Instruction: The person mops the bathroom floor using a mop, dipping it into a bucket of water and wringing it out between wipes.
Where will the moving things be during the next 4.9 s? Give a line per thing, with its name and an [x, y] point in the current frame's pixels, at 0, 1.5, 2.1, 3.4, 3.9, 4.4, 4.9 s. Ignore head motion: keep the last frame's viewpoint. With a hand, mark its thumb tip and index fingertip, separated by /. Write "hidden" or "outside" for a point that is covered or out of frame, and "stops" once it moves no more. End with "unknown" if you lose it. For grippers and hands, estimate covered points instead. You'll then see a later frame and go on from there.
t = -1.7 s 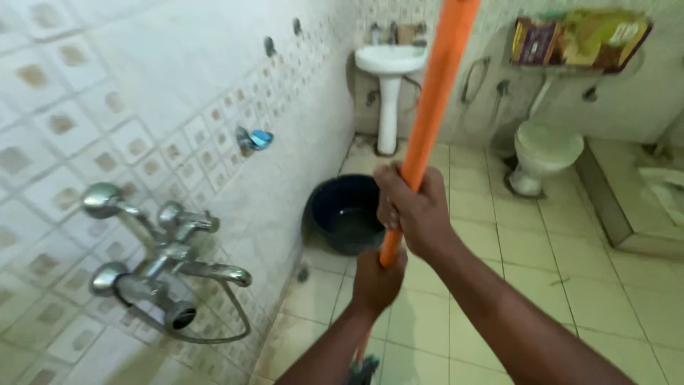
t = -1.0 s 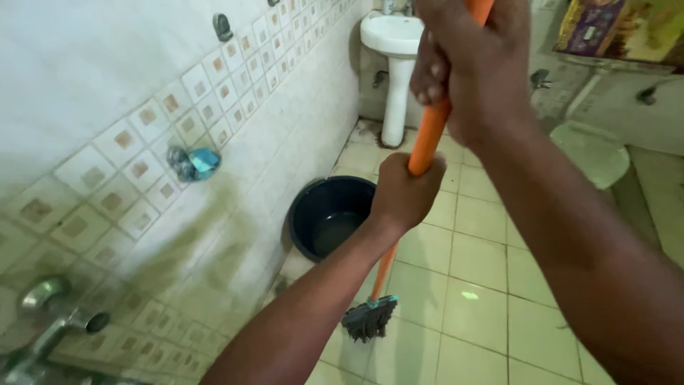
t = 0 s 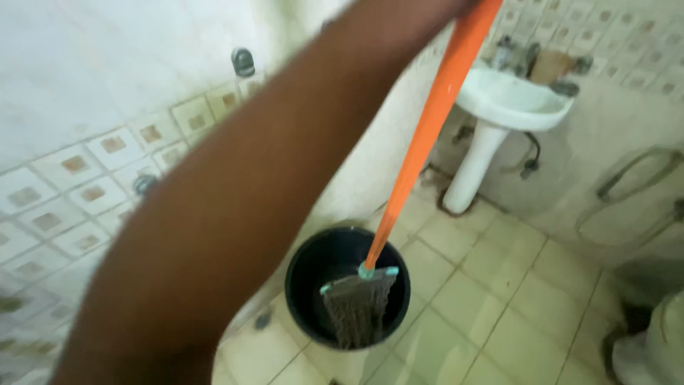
orange-handled mop: [426, 134] [352, 164] [356, 175] [357, 127] [382, 59] [346, 143] [358, 188]
left hand: outside/[488, 41] [352, 190]/[345, 185] [355, 192]/[348, 193] [364, 136]/[359, 135] [392, 57]/[384, 79] [349, 168]/[342, 169] [357, 210]/[352, 212]
right hand: outside [340, 157]/[343, 168] [343, 173]/[350, 181] [351, 78]/[364, 96] outside [335, 131]/[341, 142] [345, 185]/[348, 192]

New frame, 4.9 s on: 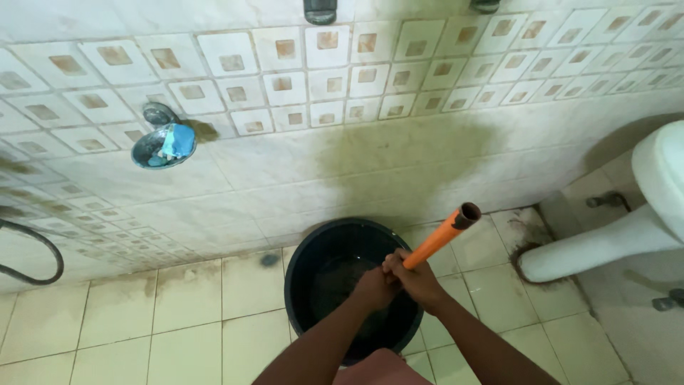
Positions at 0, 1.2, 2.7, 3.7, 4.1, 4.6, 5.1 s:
orange-handled mop: [411, 262] [530, 176] [398, 240] [394, 231] [409, 220] [496, 174] [393, 233]
left hand: [400, 284]/[395, 281] [561, 186]/[546, 168] [386, 261]/[382, 256] [387, 257]/[381, 249] [422, 224]/[409, 237] [524, 172]/[497, 195] [388, 257]/[377, 254]
right hand: [388, 257]/[389, 268] [634, 50]/[596, 101] [378, 237]/[380, 246] [371, 224]/[376, 243] [423, 155]/[425, 185] outside/[615, 1] [371, 224]/[372, 238]

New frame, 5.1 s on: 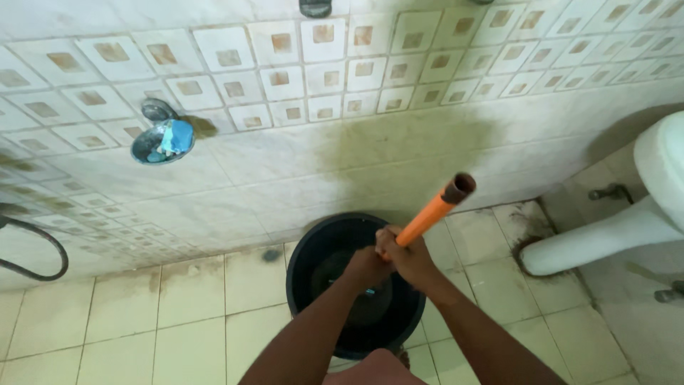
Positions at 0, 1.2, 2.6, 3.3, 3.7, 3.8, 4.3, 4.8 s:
orange-handled mop: [404, 240] [517, 183] [418, 205] [413, 195] [396, 198] [424, 161] [398, 212] [412, 196]
left hand: [398, 264]/[387, 261] [575, 172]/[551, 199] [410, 207]/[412, 205] [414, 189]/[413, 203] [404, 198]/[401, 193] [408, 202]/[408, 196] [410, 198]/[418, 209] [411, 184]/[418, 202]
right hand: [383, 230]/[384, 243] [661, 40]/[585, 113] [419, 147]/[428, 172] [413, 152]/[427, 170] [389, 161]/[401, 180] [400, 156]/[408, 178] [401, 169]/[409, 187] [428, 159]/[414, 173]

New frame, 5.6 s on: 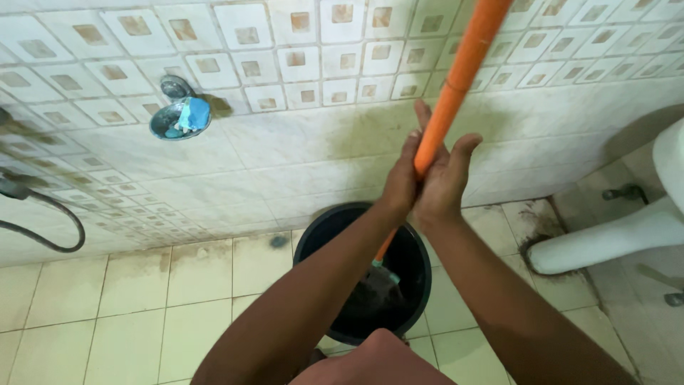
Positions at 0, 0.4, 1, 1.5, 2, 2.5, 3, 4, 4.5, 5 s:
orange-handled mop: [423, 165] [422, 160] [424, 152] [435, 155] [439, 129] [455, 180] [474, 164] [443, 160] [442, 135] [463, 131]
left hand: [410, 137]/[437, 141] [411, 130]/[430, 128] [415, 123]/[430, 125] [416, 129]/[429, 128] [413, 117]/[402, 114] [414, 137]/[427, 145] [438, 180]/[445, 177] [427, 160]/[428, 152] [424, 152]/[436, 166] [423, 124]/[447, 138]
right hand: [479, 142]/[419, 116] [479, 143]/[420, 117] [472, 135]/[425, 118] [468, 126]/[430, 113] [444, 129]/[409, 135] [420, 148]/[420, 172] [431, 153]/[430, 181] [422, 146]/[414, 168] [421, 130]/[417, 159] [432, 107]/[430, 141]

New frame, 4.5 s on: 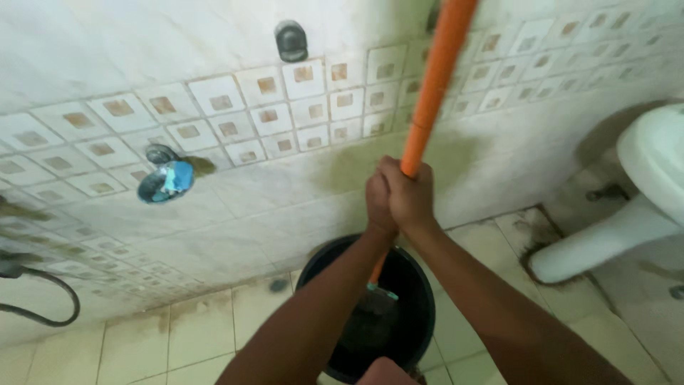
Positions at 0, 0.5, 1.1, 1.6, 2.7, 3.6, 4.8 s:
orange-handled mop: [409, 169] [426, 164] [426, 149] [423, 151] [410, 172] [416, 176] [420, 188]
left hand: [398, 185]/[411, 196] [392, 162]/[416, 171] [379, 160]/[405, 186] [377, 176]/[404, 184] [392, 196]/[401, 206] [398, 202]/[407, 210] [397, 209]/[410, 218]
right hand: [390, 168]/[390, 194] [395, 149]/[398, 178] [396, 135]/[410, 168] [390, 154]/[409, 174] [389, 176]/[401, 194] [388, 177]/[404, 195] [394, 188]/[406, 208]

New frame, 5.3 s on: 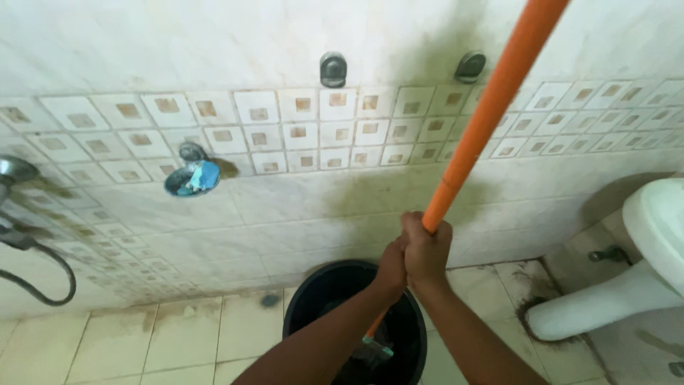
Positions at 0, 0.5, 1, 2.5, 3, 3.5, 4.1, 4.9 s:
orange-handled mop: [431, 224] [427, 227] [437, 227] [438, 229] [437, 225] [433, 230] [438, 233] [439, 238]
left hand: [406, 238]/[419, 244] [408, 244]/[416, 250] [418, 248]/[422, 254] [407, 241]/[420, 247] [415, 241]/[424, 245] [406, 240]/[419, 245] [420, 246]/[426, 246] [422, 247]/[428, 248]
right hand: [407, 220]/[411, 241] [403, 223]/[413, 243] [415, 223]/[420, 243] [410, 225]/[417, 244] [416, 219]/[423, 241] [410, 222]/[416, 244] [417, 225]/[420, 248] [418, 229]/[420, 249]

